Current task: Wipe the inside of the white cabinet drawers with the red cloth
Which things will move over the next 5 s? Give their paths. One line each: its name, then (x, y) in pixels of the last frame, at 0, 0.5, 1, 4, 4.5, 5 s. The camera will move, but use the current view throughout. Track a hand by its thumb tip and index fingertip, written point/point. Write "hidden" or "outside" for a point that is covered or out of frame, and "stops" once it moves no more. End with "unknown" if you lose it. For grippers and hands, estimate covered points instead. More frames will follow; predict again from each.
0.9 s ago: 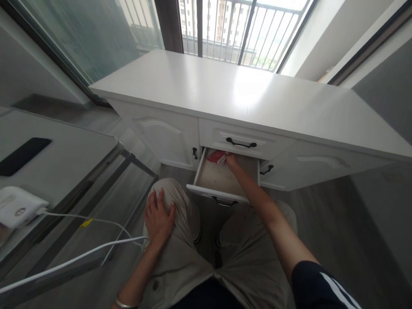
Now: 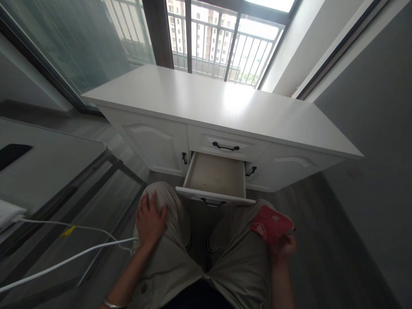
red cloth: (272, 225) (268, 223) (267, 223) (257, 209) (280, 115) (232, 114)
white drawer with black handle: (214, 198) (214, 198) (213, 199) (219, 165) stops
left hand: (164, 204)/(154, 192) (184, 211)/(181, 201) (216, 204)/(215, 206) (163, 194)/(159, 186) stops
right hand: (285, 231)/(283, 225) (284, 229)/(279, 224) (281, 228)/(279, 221) (271, 213)/(272, 210) (290, 117)/(295, 105) (233, 126)/(231, 111)

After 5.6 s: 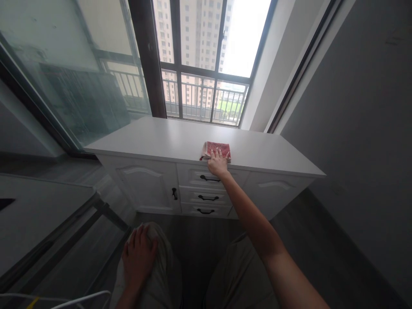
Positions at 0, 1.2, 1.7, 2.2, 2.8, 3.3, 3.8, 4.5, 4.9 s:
right hand: (209, 159)/(212, 150) (245, 247)/(246, 237) (246, 247)/(248, 235) stops

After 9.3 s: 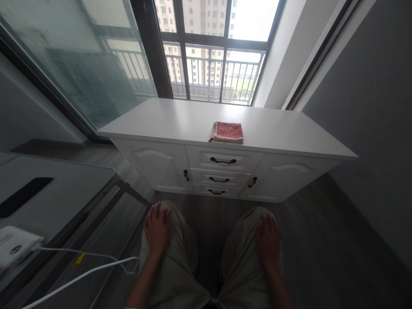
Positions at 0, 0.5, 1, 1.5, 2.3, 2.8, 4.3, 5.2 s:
white drawer with black handle: (223, 160) (223, 160) (223, 160) (223, 160) (223, 160) (223, 160) (222, 173) (222, 200)
left hand: (167, 214)/(167, 211) (167, 213)/(167, 212) (167, 214)/(167, 212) (167, 214)/(167, 212) (167, 214)/(166, 212) (182, 203)/(184, 206) (232, 180)/(229, 182) (233, 209)/(231, 213)

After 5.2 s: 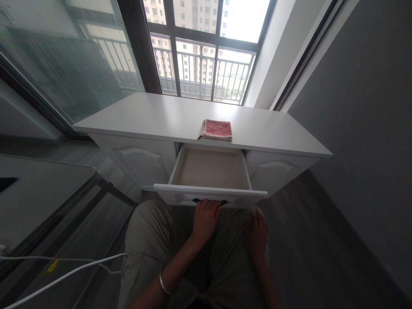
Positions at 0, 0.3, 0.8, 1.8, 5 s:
red cloth: (216, 130) (216, 130) (216, 130) (217, 130) (184, 183)
left hand: (221, 206)/(219, 210) (221, 205)/(219, 209) (219, 205)/(220, 207) (197, 226)/(203, 224) (153, 222)/(143, 210)
right hand: (249, 222)/(251, 212) (248, 222)/(250, 212) (283, 175)/(279, 169) (201, 135)/(208, 123) (188, 195)/(191, 196)

